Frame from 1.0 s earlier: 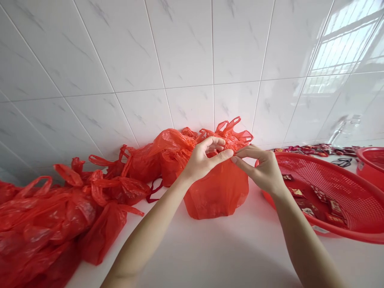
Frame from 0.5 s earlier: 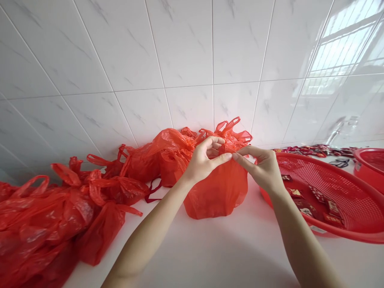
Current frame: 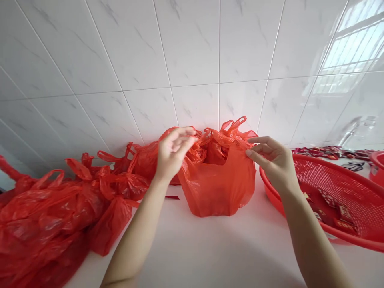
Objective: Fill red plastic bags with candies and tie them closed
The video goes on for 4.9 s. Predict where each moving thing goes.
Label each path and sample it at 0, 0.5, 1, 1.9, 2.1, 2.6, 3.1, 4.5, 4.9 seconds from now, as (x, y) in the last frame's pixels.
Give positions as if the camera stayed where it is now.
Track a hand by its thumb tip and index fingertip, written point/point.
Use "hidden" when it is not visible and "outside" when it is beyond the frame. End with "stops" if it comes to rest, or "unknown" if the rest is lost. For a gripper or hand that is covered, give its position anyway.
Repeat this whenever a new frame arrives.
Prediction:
red plastic bag with candies: (218, 186) (217, 185) (219, 188) (216, 190) (216, 190) (216, 190) (216, 191) (215, 193) (215, 190)
left hand: (196, 139)/(194, 134) (191, 152)/(190, 160) (202, 164)/(212, 156) (192, 168)/(198, 161) (200, 171)/(203, 165) (198, 170)/(195, 171) (197, 172)/(195, 171) (202, 170)/(206, 171) (191, 163)/(193, 163)
right hand: (245, 150)/(247, 144) (240, 150)/(243, 145) (201, 177)/(207, 165) (207, 173)/(205, 165) (205, 170)/(208, 170) (208, 165)/(209, 166) (209, 169)/(211, 168) (208, 166)/(209, 171) (231, 149)/(233, 150)

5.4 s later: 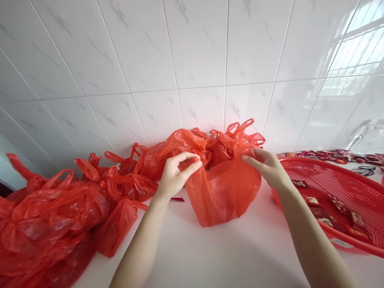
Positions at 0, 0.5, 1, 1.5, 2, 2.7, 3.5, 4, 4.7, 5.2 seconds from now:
red plastic bag with candies: (223, 192) (222, 189) (222, 200) (223, 188) (231, 173) (228, 199) (225, 206) (228, 200) (237, 195) (235, 193)
left hand: (202, 162)/(199, 160) (192, 151)/(190, 152) (221, 159)/(223, 160) (201, 145)/(204, 146) (190, 144)/(192, 141) (206, 158)/(208, 151) (230, 166)/(231, 153) (219, 163)/(219, 155) (228, 190)/(238, 188) (234, 163)/(239, 159)
right hand: (243, 155)/(250, 161) (251, 148)/(252, 152) (229, 164)/(233, 161) (243, 152)/(242, 162) (258, 143)/(256, 151) (233, 157)/(236, 168) (216, 187)/(230, 197) (228, 155)/(229, 174) (235, 153)/(225, 164) (236, 154)/(229, 166)

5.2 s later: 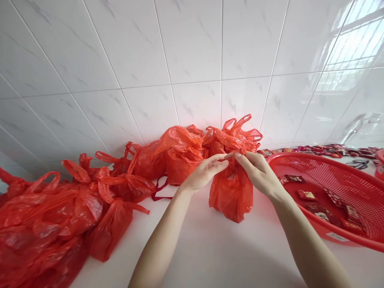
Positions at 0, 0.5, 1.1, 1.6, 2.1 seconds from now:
red plastic bag with candies: (232, 192) (223, 187) (218, 189) (221, 191) (240, 199)
left hand: (230, 161)/(236, 157) (226, 154)/(225, 163) (209, 157)/(203, 162) (227, 159)/(227, 157) (251, 171)/(245, 183)
right hand: (232, 151)/(225, 164) (233, 155)/(223, 150) (237, 196)/(239, 205) (226, 165)/(228, 172) (238, 151)/(243, 162)

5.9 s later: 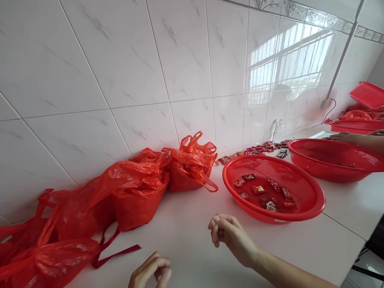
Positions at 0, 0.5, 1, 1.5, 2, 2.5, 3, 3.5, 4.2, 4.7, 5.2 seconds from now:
empty red plastic bag: (195, 148) (195, 148) (195, 148) (195, 148) (192, 152) (194, 146) (196, 187) (198, 219) (193, 256) (193, 256) (195, 266)
crumpled empty red plastic bag: (127, 176) (127, 176) (127, 176) (127, 176) (127, 176) (127, 176) (127, 176) (127, 176) (141, 178) (146, 164) (142, 165)
red perforated basket of candies: (273, 187) (278, 186) (284, 189) stops
right hand: (213, 215)/(211, 230) (251, 194)/(241, 209) (273, 204)/(263, 223) (217, 258)/(222, 274) unknown

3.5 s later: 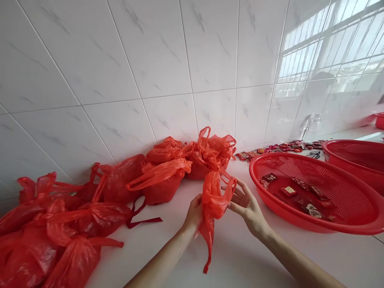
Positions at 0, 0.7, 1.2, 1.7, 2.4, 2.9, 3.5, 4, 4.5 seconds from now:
empty red plastic bag: (214, 204) (208, 234) (208, 234) (209, 243) (215, 244) (211, 245) (210, 246) (207, 235) (204, 221)
crumpled empty red plastic bag: (165, 171) (166, 160) (168, 150) (165, 150) (175, 185) (171, 211) (179, 135) (177, 143) (177, 143)
left hand: (215, 199)/(211, 202) (172, 169)/(170, 156) (170, 149)/(167, 148) (149, 147)/(149, 133) (182, 186)/(185, 171) (175, 214)/(187, 202) (183, 140)/(183, 129) outside (196, 220)/(193, 220)
right hand: (227, 202)/(229, 177) (229, 206)/(222, 197) (226, 208)/(220, 195) (224, 224)/(218, 189) (219, 224)/(214, 199) (217, 233)/(212, 206) (217, 234)/(212, 209) (220, 236)/(214, 214) (226, 226)/(218, 215)

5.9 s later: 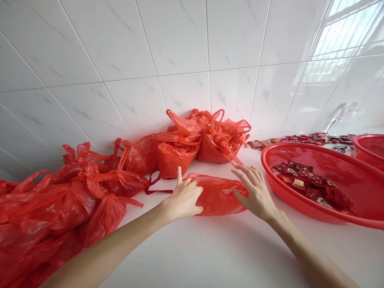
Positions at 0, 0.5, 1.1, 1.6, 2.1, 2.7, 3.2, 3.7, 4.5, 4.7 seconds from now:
left hand: (200, 204)/(195, 205) (202, 189)/(200, 195) (211, 191)/(213, 195) (195, 203)/(192, 203) (206, 193)/(207, 199) (198, 209)/(200, 204) (207, 197)/(209, 201) (206, 209)/(202, 206) (203, 204)/(209, 193) (204, 205)/(211, 195)
right hand: (236, 186)/(229, 174) (231, 201)/(230, 208) (228, 205)/(233, 215) (237, 193)/(243, 205) (241, 200)/(232, 200) (238, 210)/(239, 204) (235, 192)/(236, 195) (243, 204)/(238, 199) (242, 203)/(235, 194) (240, 196)/(233, 193)

